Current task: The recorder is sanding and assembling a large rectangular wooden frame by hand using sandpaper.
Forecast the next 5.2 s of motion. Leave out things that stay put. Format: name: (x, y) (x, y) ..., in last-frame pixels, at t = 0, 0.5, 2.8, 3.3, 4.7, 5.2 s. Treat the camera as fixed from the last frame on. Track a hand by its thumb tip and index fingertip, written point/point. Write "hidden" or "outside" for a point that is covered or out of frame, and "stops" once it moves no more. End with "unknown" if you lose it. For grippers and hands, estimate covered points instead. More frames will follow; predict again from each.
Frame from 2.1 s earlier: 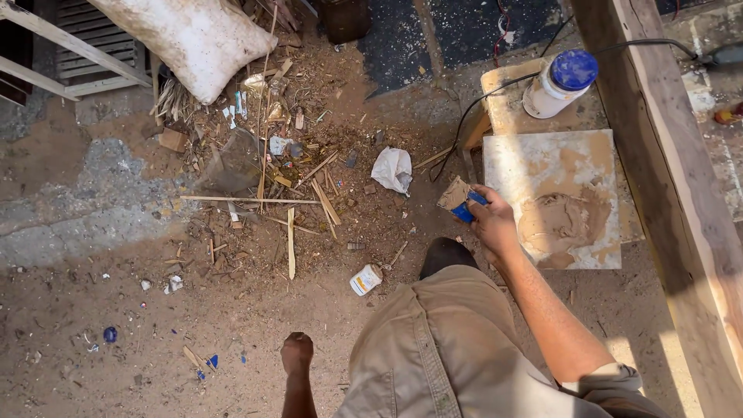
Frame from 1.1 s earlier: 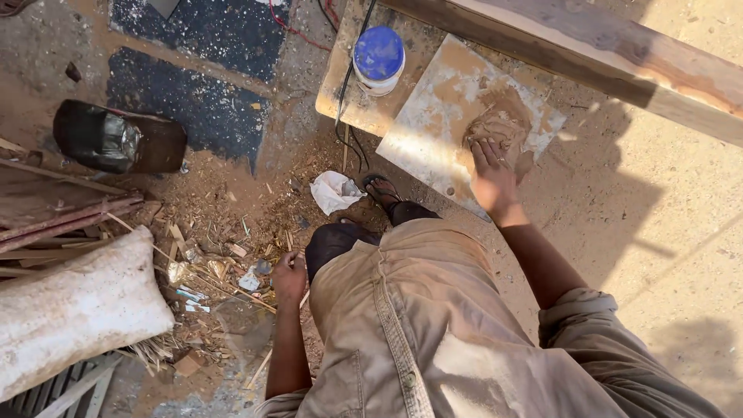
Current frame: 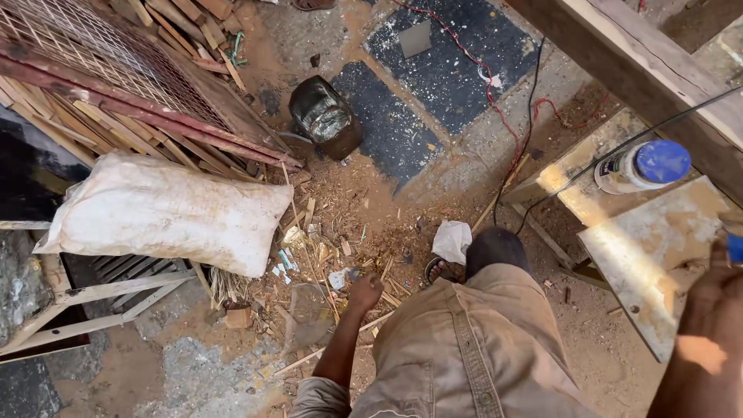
blue putty scraper: (731, 242) (581, 143) outside outside outside outside
left hand: (384, 281)/(378, 269) (401, 53)/(406, 32) unknown
right hand: outside (608, 131)/(609, 118) outside outside outside outside

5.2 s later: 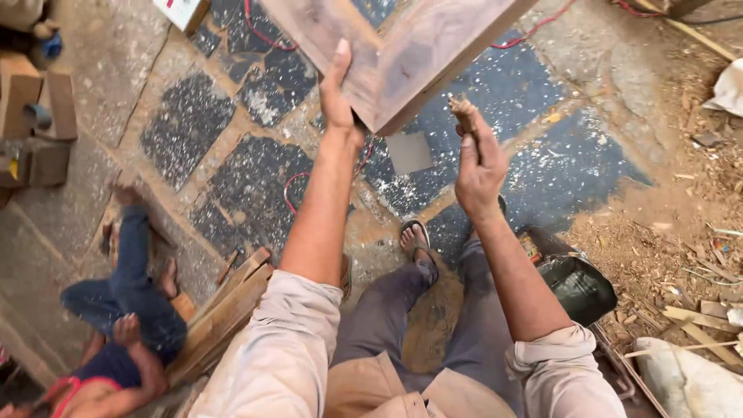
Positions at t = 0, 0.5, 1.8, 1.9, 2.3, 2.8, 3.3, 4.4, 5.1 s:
blue putty scraper: (463, 114) (442, 86) (405, 135) (409, 143) (427, 175) (455, 125) (452, 98) (443, 54) (458, 37)
left hand: (343, 49)/(347, 36) (332, 55)/(348, 41) (339, 62)/(326, 48) (346, 73)/(333, 68) (362, 232)/(346, 219) (332, 191)/(296, 169) (369, 163)/(326, 146) (349, 171)/(306, 166) (351, 170)/(307, 165)
right hand: (470, 133)/(474, 106) (442, 106)/(438, 89) (425, 148)/(416, 121) (443, 142)/(435, 118) (436, 190)/(427, 168) (466, 136)/(452, 107) (473, 95)/(453, 70) (448, 64)/(440, 67) (466, 60)/(458, 52)

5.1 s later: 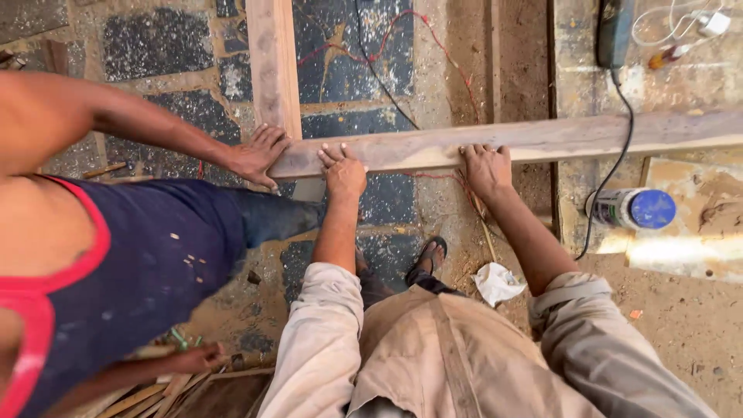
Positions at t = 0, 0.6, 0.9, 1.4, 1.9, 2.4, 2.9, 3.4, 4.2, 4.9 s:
blue putty scraper: (470, 151) (474, 167) (477, 146) (448, 148) (435, 158) (434, 155) (448, 155) (427, 156) (470, 163) (512, 142)
left hand: (365, 166)/(340, 142) (365, 164)/(340, 140) (365, 166)/(339, 142) (363, 166)/(338, 143) (362, 164)/(338, 141) (362, 164)/(338, 140) (362, 164)/(337, 140) (363, 165)/(338, 140) (361, 164)/(337, 139) (348, 166)/(323, 141)
right hand: (467, 164)/(464, 156) (483, 165)/(478, 164) (476, 146)/(480, 149) (449, 162)/(439, 152) (434, 173)/(429, 155) (443, 164)/(429, 160) (450, 162)/(440, 151) (436, 161)/(421, 164) (489, 162)/(471, 162) (498, 161)/(513, 135)

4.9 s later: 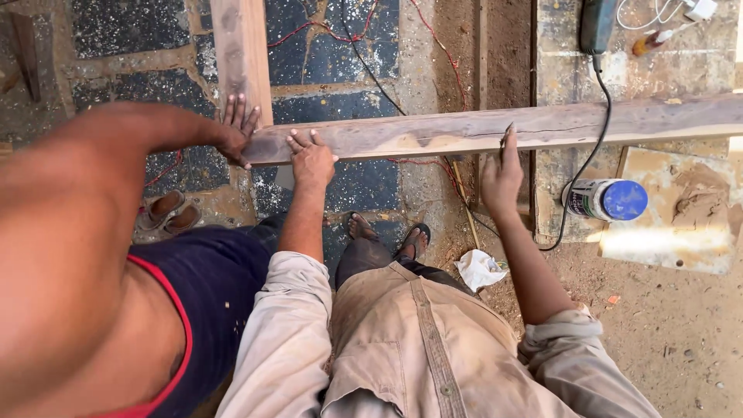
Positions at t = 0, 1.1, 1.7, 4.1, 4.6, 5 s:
blue putty scraper: (506, 139) (488, 155) (477, 152) (507, 198) (498, 195) (501, 146)
right hand: (491, 159)/(508, 132) (474, 177)/(482, 153) (493, 160)/(470, 147) (508, 195)/(505, 185) (497, 192)/(496, 182) (503, 157)/(502, 141)

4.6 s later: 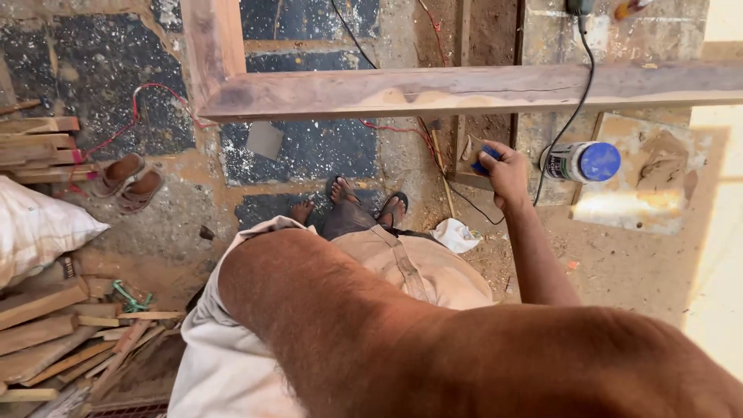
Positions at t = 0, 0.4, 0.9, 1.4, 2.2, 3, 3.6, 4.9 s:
blue putty scraper: (481, 156) (484, 106) (470, 103) (467, 107) (485, 102) (509, 105) (536, 109) (534, 232)
right hand: (480, 153)/(479, 143) (485, 117)/(485, 101) (468, 131)/(460, 100) (475, 119)/(457, 98) (496, 127)/(476, 106) (515, 129)/(503, 105) (541, 109)/(538, 106) (537, 234)/(549, 224)

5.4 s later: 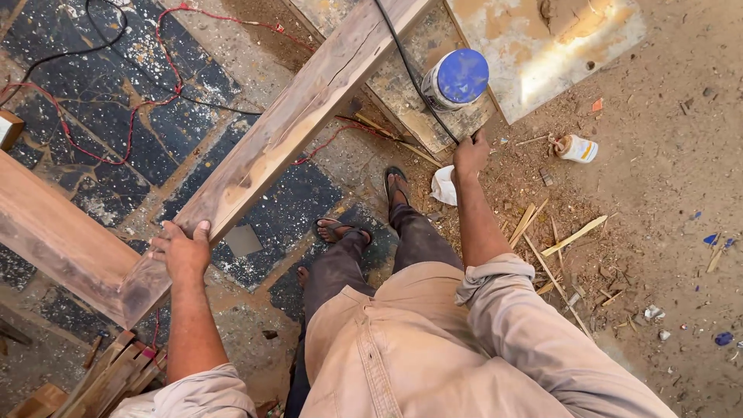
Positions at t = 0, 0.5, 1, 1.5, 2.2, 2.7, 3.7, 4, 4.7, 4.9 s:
blue putty scraper: (474, 138) (506, 175) (551, 34) (546, 27) (338, 132) (264, 167) (278, 153) (294, 139) (334, 83) (327, 89)
left hand: (207, 223)/(162, 223) (208, 227)/(167, 226) (201, 232)/(159, 233) (198, 239)/(155, 237) (214, 222)/(163, 240) (211, 224)/(158, 246) (206, 227)/(155, 248) (206, 228)/(155, 249) (211, 234)/(163, 254) (212, 235)/(163, 255)
right hand: (468, 138)/(478, 127) (507, 177)/(520, 158) (560, 48)/(551, 27) (548, 49)/(535, 27) (354, 136)/(338, 123) (289, 187)/(264, 172) (299, 164)/(277, 158) (314, 145)/(290, 145) (335, 94)/(326, 88) (331, 94)/(333, 90)

